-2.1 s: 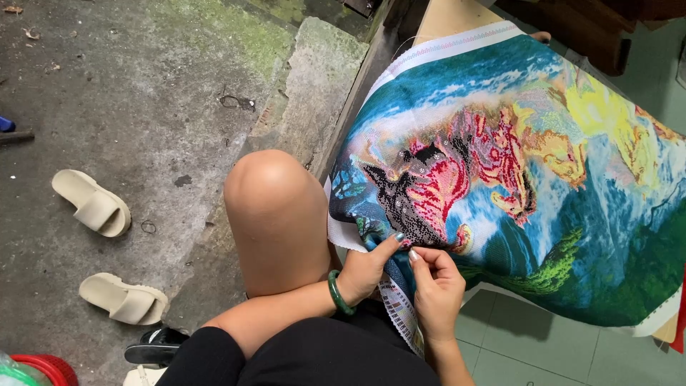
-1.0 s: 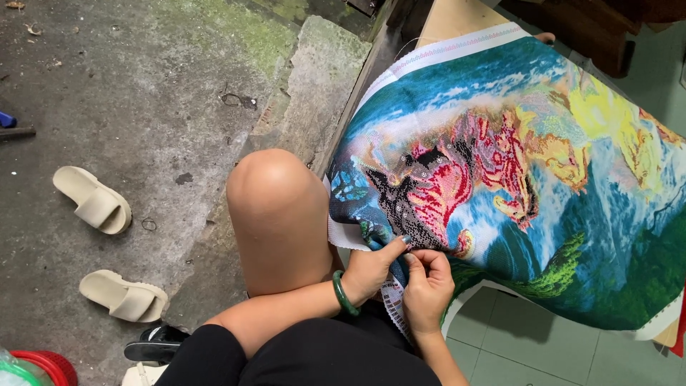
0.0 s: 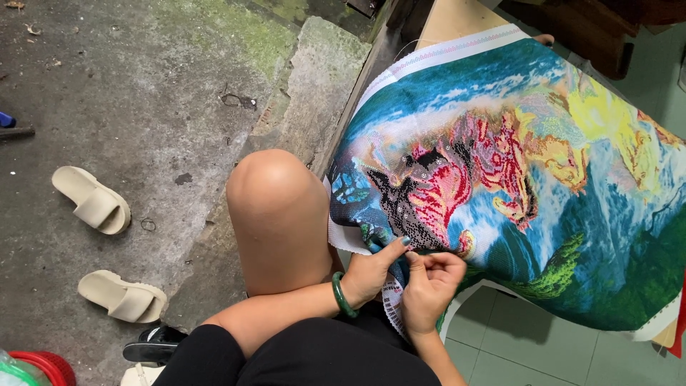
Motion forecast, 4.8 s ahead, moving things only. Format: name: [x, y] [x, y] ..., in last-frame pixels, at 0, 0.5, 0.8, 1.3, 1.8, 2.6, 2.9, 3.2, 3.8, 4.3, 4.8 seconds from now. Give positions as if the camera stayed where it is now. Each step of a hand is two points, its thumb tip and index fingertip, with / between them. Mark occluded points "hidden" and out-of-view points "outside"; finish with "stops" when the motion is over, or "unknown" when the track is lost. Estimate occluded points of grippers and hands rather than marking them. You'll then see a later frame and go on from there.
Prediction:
needle with red thread: [408, 252] [441, 251] [452, 269] [421, 260] [416, 256] [416, 254] [415, 255] [412, 255] [413, 255] [411, 246] [456, 251]
left hand: [403, 240]/[404, 241] [400, 239]/[385, 264] [401, 238]/[371, 266] [408, 249]/[406, 237] [409, 248]/[404, 238] [410, 251]/[406, 242] [408, 243]/[402, 240] [406, 244]/[402, 244] [407, 248]/[406, 246] [402, 245]/[404, 242] [392, 256]/[403, 247]
right hand: [413, 254]/[434, 257] [448, 270]/[448, 265] [468, 276]/[464, 275] [430, 267]/[427, 264] [420, 263]/[419, 256] [421, 258]/[419, 254] [423, 258]/[420, 259] [421, 258]/[417, 260] [422, 258]/[417, 261] [416, 249]/[423, 231] [471, 258]/[467, 256]

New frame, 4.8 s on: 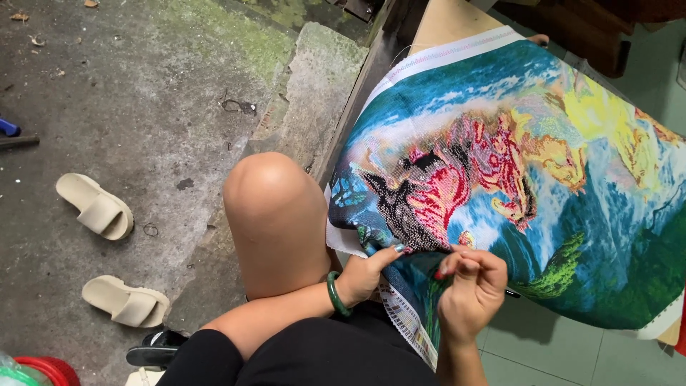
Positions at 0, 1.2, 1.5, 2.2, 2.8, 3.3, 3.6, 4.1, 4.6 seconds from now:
needle with red thread: [454, 252] [472, 226] [466, 251] [415, 257] stops
left hand: [393, 258]/[403, 250] [397, 254]/[394, 247] [401, 245]/[401, 232] [407, 248]/[405, 241] [405, 249]/[403, 244] [406, 248]/[401, 244] [407, 245]/[402, 241] [406, 244]/[400, 247] [407, 244]/[399, 252]
right hand: [470, 260]/[466, 257] [488, 225]/[480, 224] [465, 253]/[462, 253] [423, 265]/[420, 258] [417, 262]/[416, 254] stops

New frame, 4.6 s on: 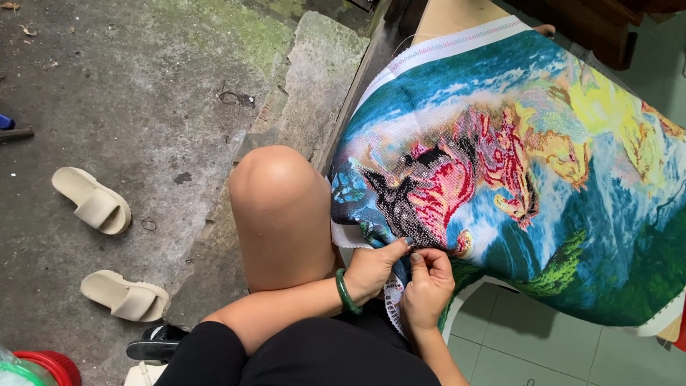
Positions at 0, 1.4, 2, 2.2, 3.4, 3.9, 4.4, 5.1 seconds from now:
needle with red thread: [412, 251] [413, 249] [412, 252] [411, 253] [469, 232] [431, 258] [414, 251] [415, 250]
left hand: [406, 240]/[398, 248] [404, 239]/[406, 240] [407, 242]/[403, 242] [407, 243]/[404, 247] [399, 234]/[370, 263] [402, 237]/[402, 226] stops
right hand: [417, 254]/[416, 254] [418, 256]/[415, 253] [420, 255]/[417, 256] [420, 254]/[417, 259] [482, 236]/[476, 235] [437, 261]/[432, 259] [419, 258]/[417, 253] [422, 257]/[418, 252]

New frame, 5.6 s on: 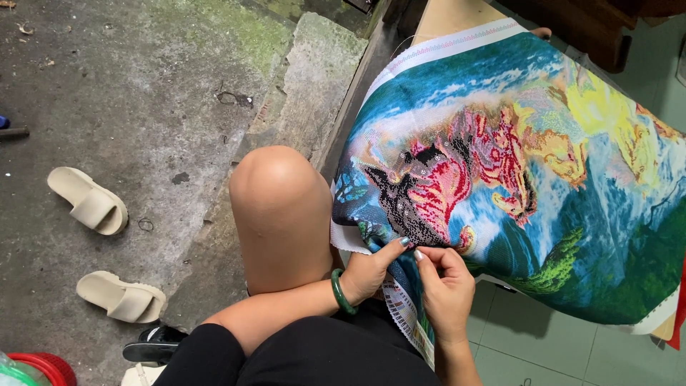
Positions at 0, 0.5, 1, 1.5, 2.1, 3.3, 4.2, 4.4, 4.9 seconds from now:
needle with red thread: [414, 248] [413, 251] [412, 251] [412, 249] [413, 238] [460, 259] [416, 250] stops
left hand: [403, 236]/[401, 219] [407, 239]/[400, 245] [407, 241]/[402, 246] [408, 241]/[407, 240] [398, 232]/[402, 239] [401, 238]/[404, 244] [403, 245]/[405, 241] stops
right hand: [420, 253]/[417, 250] [420, 254]/[418, 256] [421, 253]/[418, 258] [421, 252]/[418, 256] [427, 240]/[419, 247] [467, 260]/[463, 254] [420, 257]/[419, 252] stops

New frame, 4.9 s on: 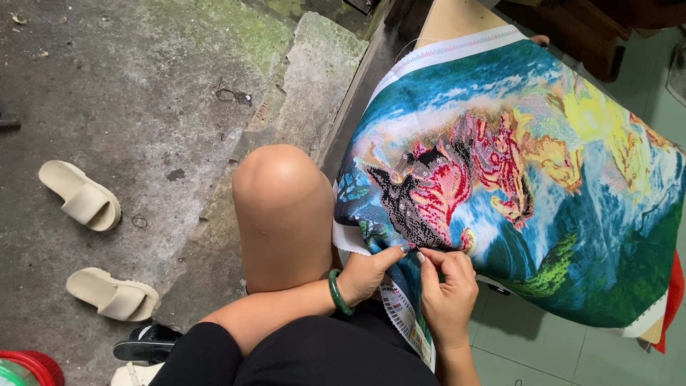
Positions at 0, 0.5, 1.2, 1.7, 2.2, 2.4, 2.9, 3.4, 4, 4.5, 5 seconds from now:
needle with red thread: [417, 250] [416, 248] [413, 251] [412, 250] [408, 249] [406, 250] [403, 245] [408, 240] [469, 263] [418, 261] [411, 250]
left hand: [405, 246]/[408, 239] [406, 245]/[410, 233] [406, 241]/[408, 233] [402, 238]/[401, 236] [400, 241]/[400, 242] [389, 260]/[398, 254] [391, 259]/[389, 248] [395, 246]/[398, 240] [394, 240]/[398, 236] [410, 244]/[396, 260] [403, 240]/[405, 233]
right hand: [423, 256]/[421, 252] [422, 255]/[420, 251] [420, 255]/[420, 254] [419, 252]/[416, 253] [414, 249]/[426, 248] [413, 251]/[422, 237] [409, 239]/[410, 242] [417, 245]/[413, 238] [474, 262]/[476, 266] [424, 265]/[417, 262] [415, 258]/[415, 249]

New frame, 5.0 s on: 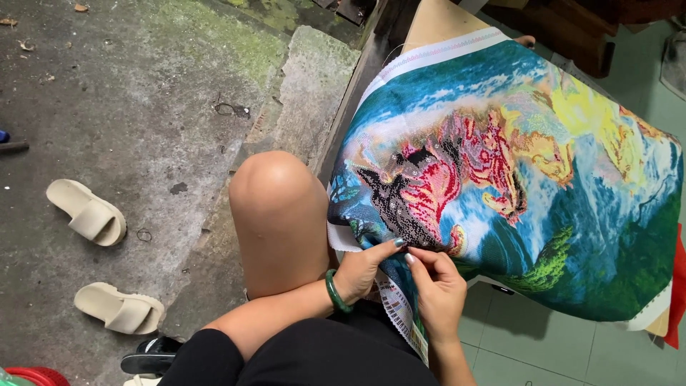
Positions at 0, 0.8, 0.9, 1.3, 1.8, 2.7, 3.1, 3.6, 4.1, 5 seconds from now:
needle with red thread: [406, 250] [408, 249] [408, 248] [407, 248] [406, 249] [401, 246] [426, 226] [443, 228] [407, 250] [405, 248]
left hand: [399, 240]/[401, 233] [400, 239]/[402, 227] [400, 240]/[402, 227] [400, 240]/[401, 227] [400, 239]/[398, 232] [396, 234]/[396, 237] [391, 233]/[381, 264] [391, 244]/[388, 233] [396, 243]/[397, 242] [392, 261]/[402, 247]
right hand: [410, 258]/[411, 248] [412, 254]/[410, 250] [413, 254]/[410, 250] [413, 253]/[410, 250] [411, 252]/[409, 251] [408, 245]/[434, 225] [439, 232]/[430, 235] [452, 226]/[446, 231] [414, 258]/[411, 253] [412, 254]/[426, 239]

